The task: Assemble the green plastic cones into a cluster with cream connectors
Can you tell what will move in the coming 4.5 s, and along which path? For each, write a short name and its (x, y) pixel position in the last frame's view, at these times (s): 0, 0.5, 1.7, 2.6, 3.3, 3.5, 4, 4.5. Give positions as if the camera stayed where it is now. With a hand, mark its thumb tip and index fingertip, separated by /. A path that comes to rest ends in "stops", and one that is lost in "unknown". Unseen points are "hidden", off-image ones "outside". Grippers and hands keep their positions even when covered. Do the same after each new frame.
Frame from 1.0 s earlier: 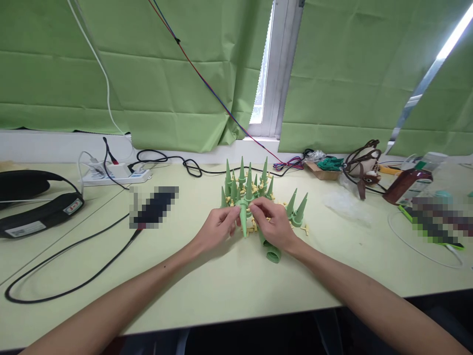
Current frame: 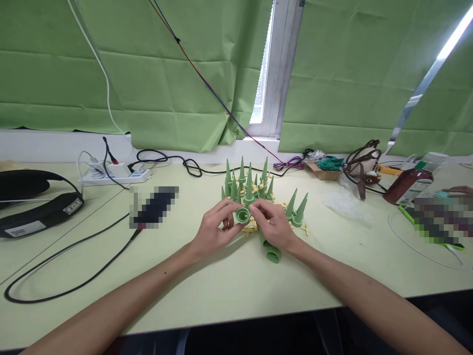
left hand: (244, 222)/(246, 214) (239, 220)/(242, 212) (247, 221)/(245, 217) (243, 217)/(244, 208) (242, 207)/(243, 228) (245, 211)/(242, 230) (246, 221)/(242, 209) (241, 221)/(245, 212)

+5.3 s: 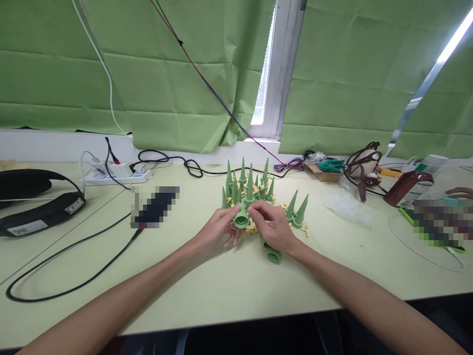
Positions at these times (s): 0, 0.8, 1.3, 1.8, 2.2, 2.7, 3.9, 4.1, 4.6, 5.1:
left hand: (242, 205)/(244, 230) (245, 218)/(247, 217) (244, 221)/(245, 219) (244, 219)/(245, 207) (241, 206)/(242, 225) (243, 211)/(242, 230) (242, 222)/(243, 212) (243, 215)/(241, 215) (242, 209)/(240, 228) (245, 216)/(243, 224)

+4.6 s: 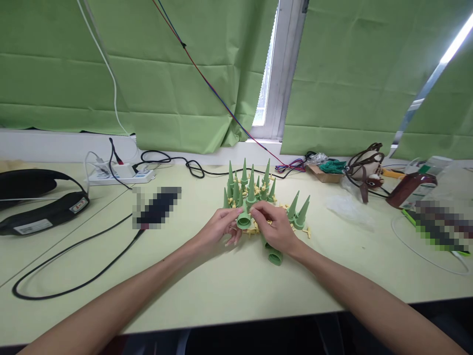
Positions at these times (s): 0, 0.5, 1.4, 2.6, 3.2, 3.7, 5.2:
left hand: (244, 209)/(242, 228) (246, 216)/(244, 224) (242, 221)/(251, 215) (249, 216)/(246, 219) (244, 220)/(246, 214) (248, 223)/(241, 221) (246, 220)/(248, 220)

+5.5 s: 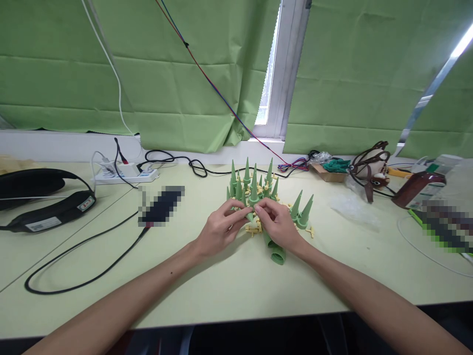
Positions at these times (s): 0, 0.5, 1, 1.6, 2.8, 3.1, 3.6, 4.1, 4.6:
left hand: (244, 219)/(254, 213) (248, 213)/(243, 214) (250, 213)/(244, 231) (249, 222)/(248, 219) (250, 214)/(246, 226) (251, 217)/(240, 229) (247, 222)/(238, 229) (245, 224)/(246, 225) (247, 211)/(249, 214)

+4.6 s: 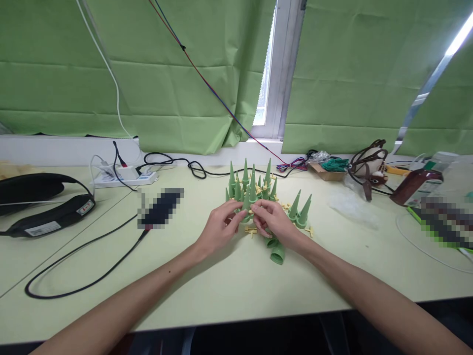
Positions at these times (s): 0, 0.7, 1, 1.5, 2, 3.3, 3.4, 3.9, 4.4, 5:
green plastic cone: (246, 208) (244, 211) (244, 211) (244, 212) (242, 212) (240, 213) (240, 217) (237, 232) (235, 238) (235, 238)
left hand: (246, 212)/(247, 215) (248, 212)/(237, 227) (249, 213)/(240, 227) (248, 211)/(244, 224) (248, 208)/(244, 227) (247, 206)/(241, 220) (246, 207)/(238, 220) (239, 224)/(226, 233) (235, 222)/(227, 237) (244, 212)/(234, 228)
right hand: (250, 204)/(254, 214) (247, 214)/(255, 219) (248, 214)/(254, 220) (248, 213)/(254, 219) (239, 224)/(253, 228) (243, 220)/(251, 222) (250, 210)/(254, 215) (253, 209)/(254, 216) (252, 219)/(250, 221) (247, 229)/(246, 234)

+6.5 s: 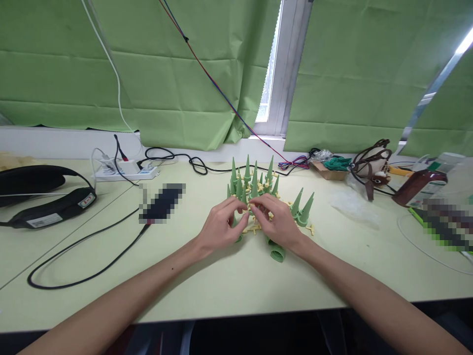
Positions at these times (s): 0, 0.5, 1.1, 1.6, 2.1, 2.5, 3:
left hand: (247, 214)/(247, 214) (249, 216)/(252, 216) (247, 207)/(249, 212) (247, 204)/(248, 212) (245, 202)/(243, 213) (250, 219)/(241, 226) (249, 222)/(240, 229)

